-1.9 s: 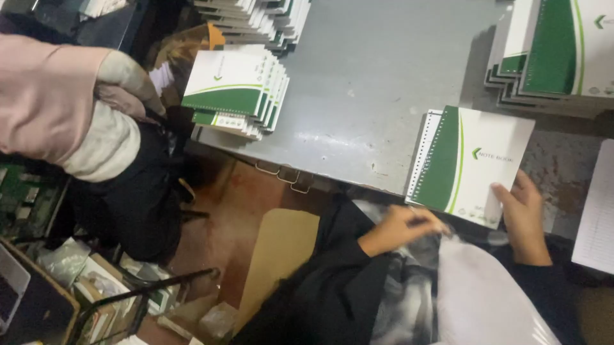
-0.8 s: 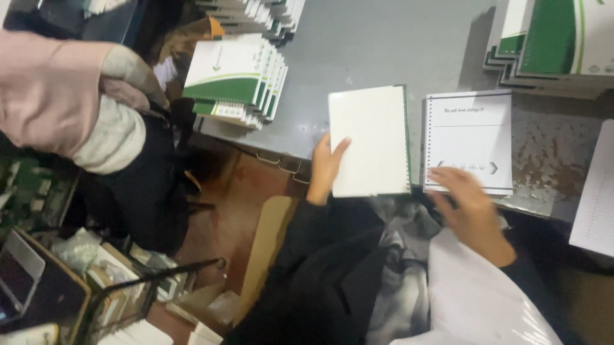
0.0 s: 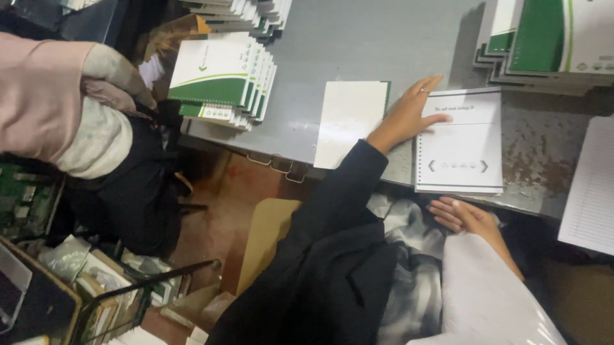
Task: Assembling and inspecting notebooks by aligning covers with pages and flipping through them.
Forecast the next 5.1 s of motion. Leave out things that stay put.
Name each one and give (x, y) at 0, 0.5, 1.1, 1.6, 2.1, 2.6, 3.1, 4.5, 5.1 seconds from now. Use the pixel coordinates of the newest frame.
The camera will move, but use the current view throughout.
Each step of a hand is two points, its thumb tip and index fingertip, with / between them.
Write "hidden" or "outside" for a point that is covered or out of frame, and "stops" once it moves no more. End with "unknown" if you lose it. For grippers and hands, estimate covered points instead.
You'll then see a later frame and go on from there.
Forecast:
block of punched notebook pages: (460, 142) (459, 156) (480, 180) (487, 180) (455, 171) (421, 161) (436, 172) (469, 138) (470, 139)
white punched notebook back cover: hidden hidden (453, 122) (433, 138) (436, 149) (441, 165) stops
left hand: (450, 119)/(441, 76) (442, 163)/(433, 107) (432, 162)/(436, 127) (411, 172)/(413, 131) (432, 173)/(409, 141) (396, 151)/(403, 142) (407, 172)/(411, 156) (424, 149)/(422, 124) (427, 149)/(428, 137)
right hand: (455, 204)/(440, 199) (476, 206)/(460, 200) (494, 231)/(498, 217) (523, 218)/(532, 209) unknown

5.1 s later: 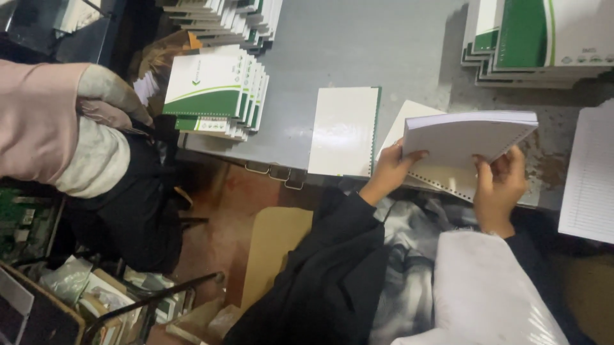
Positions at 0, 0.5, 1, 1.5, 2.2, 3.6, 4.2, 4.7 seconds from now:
block of punched notebook pages: (464, 140) (449, 143) (441, 151) (479, 157) (453, 140) (452, 152) stops
left hand: (423, 152)/(423, 140) (417, 159)/(410, 156) (412, 164)/(412, 150) (431, 167)/(433, 148) (426, 142)/(423, 131) (458, 147)/(462, 147) (456, 147)/(462, 144) (454, 146)/(458, 143)
right hand: (478, 158)/(494, 149) (468, 164)/(486, 163) (468, 174)/(480, 154) (486, 162)/(499, 155) (474, 168)/(484, 154) (460, 155)/(483, 128) stops

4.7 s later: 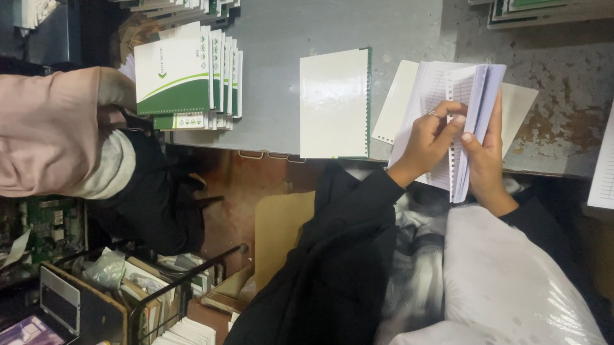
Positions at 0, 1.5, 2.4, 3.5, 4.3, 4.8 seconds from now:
left hand: (461, 119)/(467, 113) (456, 120)/(463, 99) (466, 123)/(469, 114) (468, 123)/(469, 114) (467, 123)/(469, 112) (457, 120)/(457, 95)

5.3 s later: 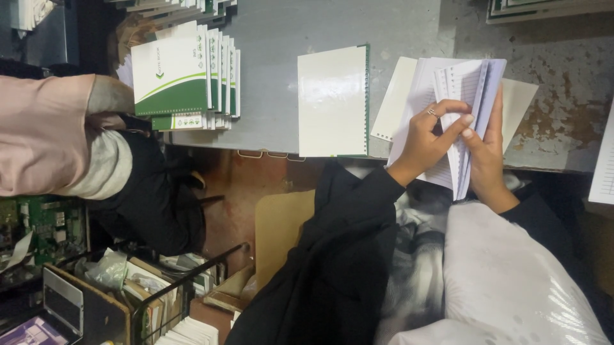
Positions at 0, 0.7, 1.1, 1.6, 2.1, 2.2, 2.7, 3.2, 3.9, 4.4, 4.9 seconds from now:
block of punched notebook pages: (459, 124) (461, 124) (472, 121) (458, 131) (459, 123) (457, 127) (532, 104) (486, 129) (473, 129) (472, 128) (470, 105)
white punched notebook back cover: (396, 99) (396, 99) (396, 99) (396, 99) (396, 99) (396, 99) (443, 118) (444, 107) stops
thin bunch of lined sheets: hidden hidden (447, 132) (498, 163) (592, 221) stops
left hand: (468, 120)/(469, 110) (459, 117)/(461, 113) (450, 109)/(455, 107) (389, 117)/(406, 117) (402, 160)/(403, 164) (408, 162)/(408, 163) (411, 138)/(423, 114) (374, 121)/(403, 115) (401, 136)/(399, 112) (385, 133)/(398, 116) (391, 123)/(385, 110)
right hand: (464, 127)/(496, 86) (466, 127)/(498, 85) (453, 163)/(486, 119) unknown

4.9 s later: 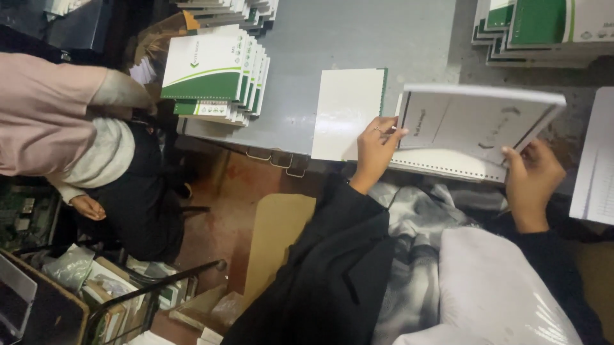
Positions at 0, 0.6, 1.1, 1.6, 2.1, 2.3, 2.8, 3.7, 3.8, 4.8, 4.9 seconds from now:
green and white notebook front cover: (348, 114) (348, 114) (348, 114) (348, 114) (348, 114) (348, 114) (348, 114) (344, 119) (340, 127) (336, 110) (336, 110)
block of punched notebook pages: (475, 125) (456, 135) (453, 137) stops
left hand: (405, 132)/(401, 122) (404, 139)/(396, 126) (400, 133)/(391, 128) (398, 134)/(393, 130) (401, 153)/(389, 136) (400, 170)/(386, 138) (395, 166)/(386, 140) (316, 164)/(327, 137) (304, 164)/(320, 142) (378, 167)/(366, 136) (394, 170)/(378, 136)
right hand: (506, 150)/(513, 139) (511, 152)/(508, 151) (505, 156)/(511, 153) (510, 162)/(510, 155) (498, 183)/(509, 162) (491, 187)/(507, 163) (492, 186)/(507, 163) (516, 172)/(518, 161) (519, 172)/(520, 162) (492, 182)/(509, 166) (490, 181)/(507, 167)

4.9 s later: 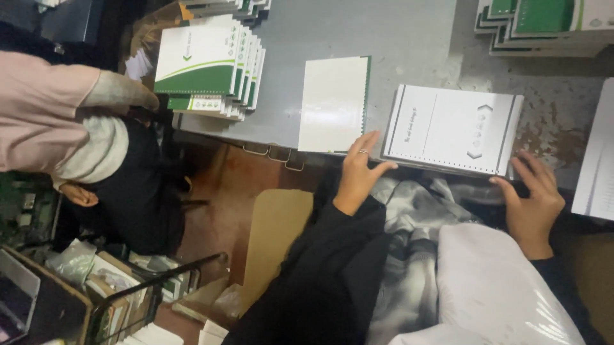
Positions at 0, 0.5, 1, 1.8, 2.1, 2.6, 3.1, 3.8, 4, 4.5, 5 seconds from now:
green and white notebook front cover: (334, 104) (334, 104) (334, 104) (334, 104) (334, 104) (334, 104) (310, 105) (424, 177) (427, 164) (456, 121) (457, 124)
left hand: (395, 166)/(378, 131) (401, 162)/(388, 135) (399, 160)/(387, 135) (397, 159)/(388, 135) (388, 164)/(367, 124) (348, 164)/(331, 122) (286, 143)/(285, 144) (337, 156)/(353, 139) (361, 154)/(356, 137) (392, 115)/(386, 98) (397, 121)/(389, 104)
right hand: (494, 176)/(511, 162) (496, 174)/(504, 164) (497, 173)/(504, 163) (497, 172)/(504, 164) (498, 174)/(525, 156) (518, 197)/(506, 176) (443, 203)/(431, 198) (481, 209)/(484, 193) (489, 169)/(503, 149) (500, 131)/(520, 111) (500, 131)/(517, 116)

